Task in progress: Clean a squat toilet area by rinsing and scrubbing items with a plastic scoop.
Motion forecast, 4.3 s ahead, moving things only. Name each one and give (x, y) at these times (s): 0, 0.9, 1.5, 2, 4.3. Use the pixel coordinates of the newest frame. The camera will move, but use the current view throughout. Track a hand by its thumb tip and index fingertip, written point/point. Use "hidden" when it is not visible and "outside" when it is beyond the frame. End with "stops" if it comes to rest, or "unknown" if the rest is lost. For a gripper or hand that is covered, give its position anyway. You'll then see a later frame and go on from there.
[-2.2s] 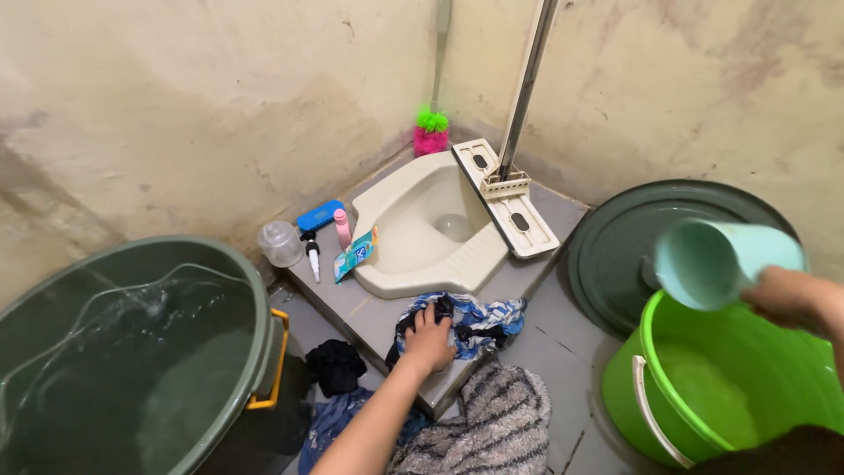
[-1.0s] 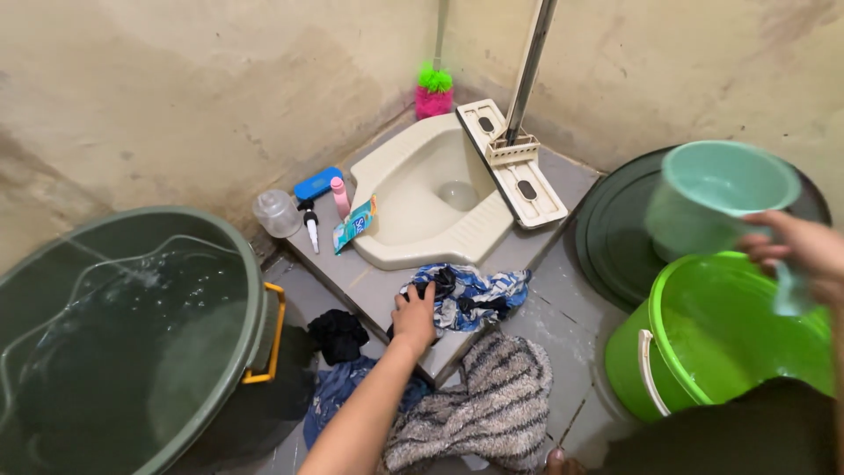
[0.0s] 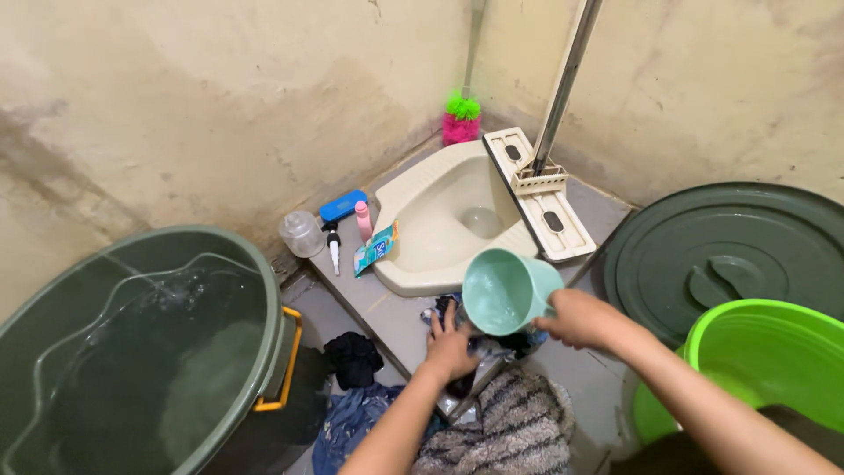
mint green plastic scoop: (509, 292) (522, 279) (515, 274) (513, 271) hidden
blue, white and black patterned garment: (477, 346) (481, 327) (467, 325) (450, 323) (440, 327)
left hand: (472, 347)/(467, 309) (459, 312)/(455, 307) (474, 332)/(468, 327) (468, 328)/(464, 324) (455, 346)/(448, 315)
right hand: (534, 322)/(557, 327) (544, 319)/(569, 311) (541, 315)/(564, 305) (540, 314)/(561, 302) unknown

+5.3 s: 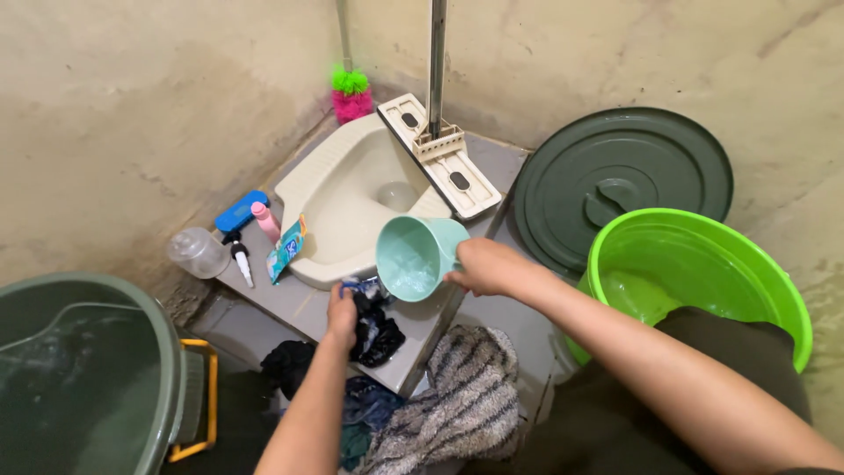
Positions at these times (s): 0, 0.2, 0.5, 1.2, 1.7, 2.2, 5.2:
mint green plastic scoop: (419, 257) (417, 256) (414, 251) (404, 252) (379, 259) (377, 260) hidden
blue, white and black patterned garment: (373, 323) (376, 320) (373, 323) (366, 325) (359, 337) (358, 336) (245, 392)
left hand: (348, 288)/(350, 282) (366, 297)/(355, 279) (395, 331)/(381, 289) (387, 328)/(387, 303) (392, 324)/(383, 301) (390, 325)/(379, 297) (326, 374)/(318, 357)
right hand: (445, 280)/(473, 288) (443, 279)/(469, 287) (443, 275)/(467, 283) (435, 271)/(457, 272) (420, 276)/(441, 268) (418, 283)/(433, 266) unknown

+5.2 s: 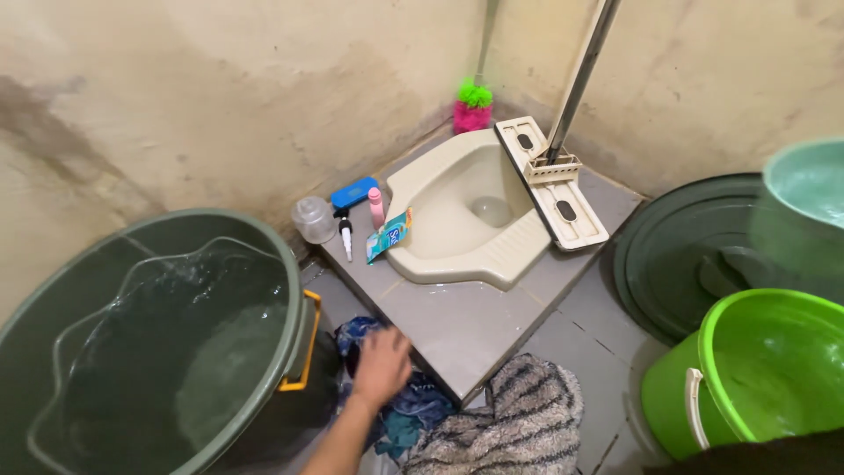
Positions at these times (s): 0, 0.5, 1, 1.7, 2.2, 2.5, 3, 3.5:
mint green plastic scoop: hidden (576, 249) (560, 250) (542, 299) (543, 279) (535, 283) (536, 270) (532, 278)
navy floral garment: (406, 395) (408, 422) (468, 343) (476, 344) (485, 326) (475, 316) (475, 310) (487, 341)
left hand: (405, 363)/(401, 344) (410, 404)/(402, 398) (461, 261)/(475, 274) (471, 325)/(465, 334) (471, 293)/(469, 289) (486, 343)/(470, 316) (458, 307)/(442, 296) (483, 331)/(470, 327)

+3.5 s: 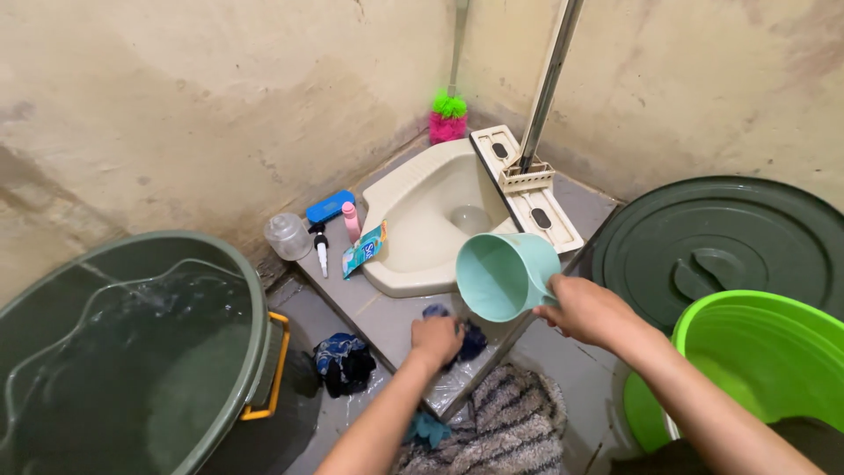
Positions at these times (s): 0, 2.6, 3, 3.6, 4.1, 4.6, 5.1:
mint green plastic scoop: (505, 274) hidden (697, 229) (520, 274) (506, 261) (509, 240) (515, 224)
navy floral garment: (459, 335) (437, 330) (452, 312) (465, 316) (461, 332) (460, 333) (463, 325)
left hand: (463, 331)/(451, 328) (457, 340)/(453, 315) (439, 280)/(443, 288) (460, 309)/(453, 291) (476, 313)/(465, 309) (479, 299)/(477, 305) (478, 274)/(473, 278)

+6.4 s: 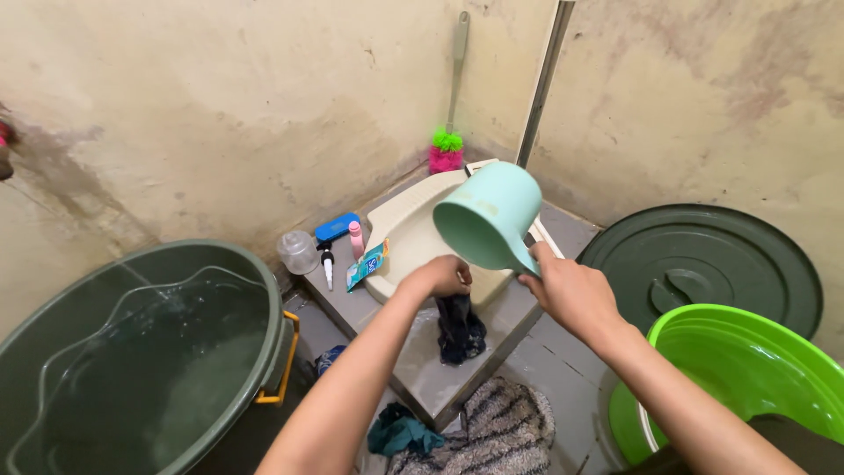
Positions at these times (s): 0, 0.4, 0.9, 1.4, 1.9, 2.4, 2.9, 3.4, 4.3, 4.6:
mint green plastic scoop: (488, 215) (520, 197) (524, 200) (525, 226) (475, 256) (468, 257) (705, 302) (715, 376) (579, 265) (520, 296)
navy floral garment: (459, 326) (447, 252) (438, 196) (441, 319) (435, 331) (358, 348) stops
dark teal cloth: (402, 433) (402, 433) (402, 433) (402, 433) (402, 433) (402, 433) (402, 433) (423, 401) (469, 331) (456, 316)
left hand: (466, 289)/(465, 280) (466, 177)/(466, 164) (447, 91)/(432, 65) (448, 289)/(447, 276) (421, 345)/(422, 332) (413, 357)/(412, 354) (459, 459)/(460, 455) unknown
right hand: (523, 280)/(538, 258) (539, 262)/(560, 246) (545, 260)/(565, 248) (546, 275)/(563, 266) (508, 303)/(527, 291) (504, 300)/(520, 282) (731, 342)/(747, 350) (751, 391)/(761, 392) (618, 287)/(630, 300) (546, 317)/(561, 321)

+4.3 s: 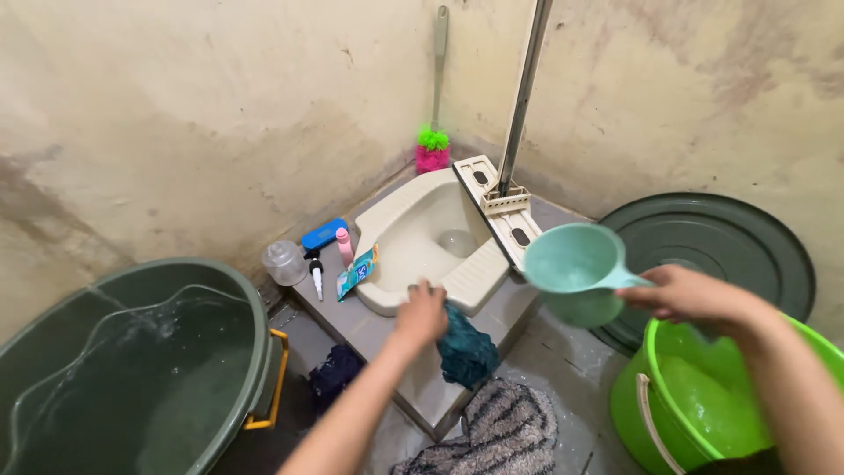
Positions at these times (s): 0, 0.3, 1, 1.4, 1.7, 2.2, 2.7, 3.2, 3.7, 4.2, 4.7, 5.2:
mint green plastic scoop: (576, 272) (516, 308) (494, 305) (502, 281) (501, 260) (502, 245) (500, 233) (505, 227) (525, 203) (509, 268) (523, 295) (518, 289)
dark teal cloth: (464, 348) (449, 330) (435, 330) (443, 338) (448, 324) (458, 315) (455, 310) (457, 309) (462, 294) (449, 330) (443, 329) (451, 332)
left hand: (440, 314)/(440, 292) (465, 385)/(464, 359) (454, 328)/(450, 324) (453, 321)/(443, 318) (454, 282)/(460, 293) (460, 290)/(462, 286) (465, 281)/(468, 280) (464, 277)/(468, 275) (446, 262)/(455, 255) (451, 359)/(457, 343) (450, 354)/(456, 341) (462, 349)/(462, 329)
right hand: (619, 294)/(632, 306) (545, 331)/(562, 333) (527, 342)/(549, 331) (532, 321)/(555, 312) (531, 305)/(556, 299) (530, 292)/(556, 285) (531, 285)/(555, 271) (534, 279)/(558, 266) (555, 261)/(578, 246) (542, 306)/(566, 298) (554, 333)/(577, 319) (552, 328)/(574, 314)

